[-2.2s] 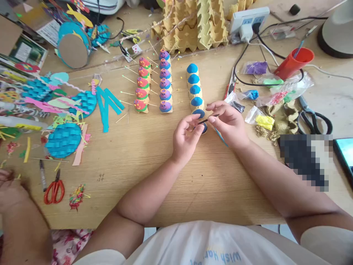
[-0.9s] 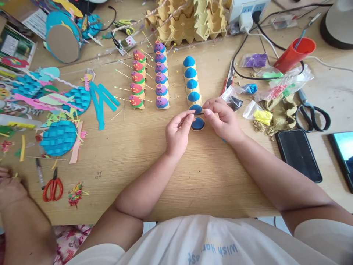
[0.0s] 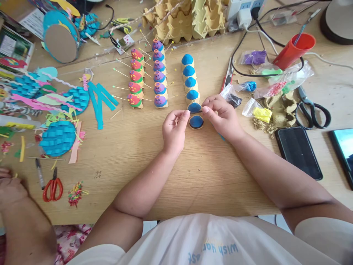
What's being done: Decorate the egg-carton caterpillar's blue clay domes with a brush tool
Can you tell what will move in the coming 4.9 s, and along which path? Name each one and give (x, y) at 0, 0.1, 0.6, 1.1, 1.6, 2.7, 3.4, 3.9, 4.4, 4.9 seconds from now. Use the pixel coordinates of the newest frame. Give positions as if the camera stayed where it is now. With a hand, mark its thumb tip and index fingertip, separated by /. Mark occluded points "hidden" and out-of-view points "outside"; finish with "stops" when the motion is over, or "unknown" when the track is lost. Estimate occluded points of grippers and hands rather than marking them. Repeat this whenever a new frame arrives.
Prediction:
left hand: (189, 110)/(187, 114) (190, 111)/(187, 109) (196, 115)/(192, 111) (195, 114)/(195, 114) (194, 113)/(195, 116) (189, 110)/(193, 112) (196, 115)/(195, 113) (192, 113)/(193, 116) (190, 111)/(191, 116) (179, 108)/(189, 113)
right hand: (201, 108)/(202, 115) (200, 110)/(202, 112) (200, 113)/(200, 112) (195, 119)/(193, 113) (195, 120)/(191, 114) (198, 113)/(199, 117) (207, 108)/(198, 113) (193, 121)/(190, 112) (194, 118)/(192, 113) (198, 112)/(196, 118)

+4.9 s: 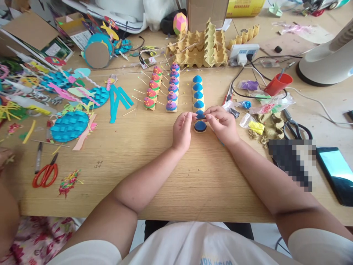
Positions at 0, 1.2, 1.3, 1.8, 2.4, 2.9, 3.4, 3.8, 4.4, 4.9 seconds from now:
left hand: (190, 109)/(196, 117) (201, 116)/(200, 117) (200, 116)/(200, 117) (192, 110)/(198, 117) (194, 111)/(199, 117) (194, 112)/(199, 117) (205, 119)/(204, 118) (202, 116)/(199, 115) (196, 112)/(196, 111) (195, 112)/(195, 111)
right hand: (205, 115)/(202, 122) (201, 120)/(197, 114) (201, 120)/(197, 111) (201, 119)/(197, 115) (204, 116)/(203, 117) (206, 114)/(207, 120) (205, 116)/(204, 122) (208, 112)/(205, 116) stops

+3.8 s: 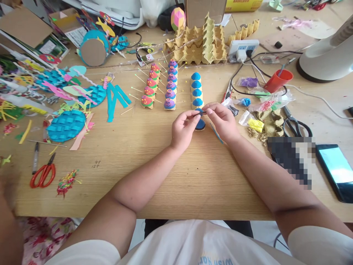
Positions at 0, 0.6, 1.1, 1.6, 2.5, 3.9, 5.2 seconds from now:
left hand: (200, 114)/(198, 113) (194, 110)/(194, 109) (193, 110)/(193, 109) (193, 109)/(191, 108) (194, 112)/(192, 111) (195, 109)/(192, 109) (193, 116)/(193, 112)

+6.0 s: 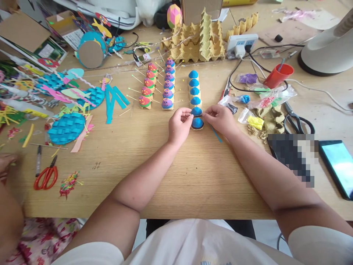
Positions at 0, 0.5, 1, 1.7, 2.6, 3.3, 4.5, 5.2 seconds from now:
thin black clay strip: (197, 116) (198, 116) (198, 116) (197, 116) (197, 116) (197, 116) (197, 116) (200, 108)
left hand: (191, 116)/(191, 112) (191, 116)/(191, 112) (190, 116)/(190, 111) (188, 116)/(189, 110) (188, 116)/(189, 109) (188, 116)/(189, 110) (187, 117)/(188, 110) (189, 108)/(183, 106)
right hand: (203, 114)/(206, 118) (202, 113)/(207, 117) (202, 113)/(206, 117) (202, 113)/(206, 117) (203, 112)/(207, 117) (203, 111)/(206, 116) (205, 114)/(203, 115) (203, 108)/(206, 109)

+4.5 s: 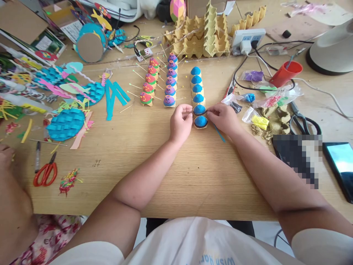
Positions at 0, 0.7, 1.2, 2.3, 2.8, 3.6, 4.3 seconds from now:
egg-carton strip with blue clay domes: (198, 96) (203, 93) (205, 86) (201, 88) stops
thin black clay strip: (200, 115) (203, 106) (201, 109) stops
left hand: (189, 115)/(190, 108) (192, 106)/(186, 103) (192, 101)/(196, 94) (193, 103)/(197, 99) (197, 108)/(198, 99) (196, 109)/(197, 95) (197, 110)/(197, 93)
right hand: (208, 113)/(205, 114) (207, 107)/(210, 108) (206, 110)/(208, 108) (207, 110)/(205, 100) stops

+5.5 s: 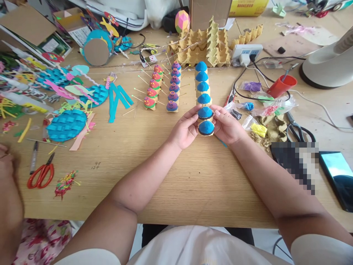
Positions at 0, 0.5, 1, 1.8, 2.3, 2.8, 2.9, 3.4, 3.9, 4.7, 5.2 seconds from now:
thin blue craft tool: (224, 144) (224, 144) (224, 144) (224, 144) (224, 144) (224, 144) (224, 144) (224, 144) (224, 144) (217, 138) (220, 129)
left hand: (199, 113)/(201, 104) (197, 113)/(200, 102) (201, 116)/(200, 101) (198, 112)/(198, 102) (197, 112)/(198, 106) (197, 114)/(200, 103) (198, 117)/(200, 101) (199, 121)/(202, 103) (196, 119)/(197, 101) stops
right hand: (214, 111)/(210, 107) (213, 113)/(210, 107) (213, 116)/(211, 106) (210, 116)/(212, 107) (210, 119)/(211, 108) (211, 116)/(212, 108) (213, 113)/(211, 107) (213, 110)/(212, 110) (212, 112)/(215, 115) (228, 139)/(226, 140) (227, 136)/(227, 137)

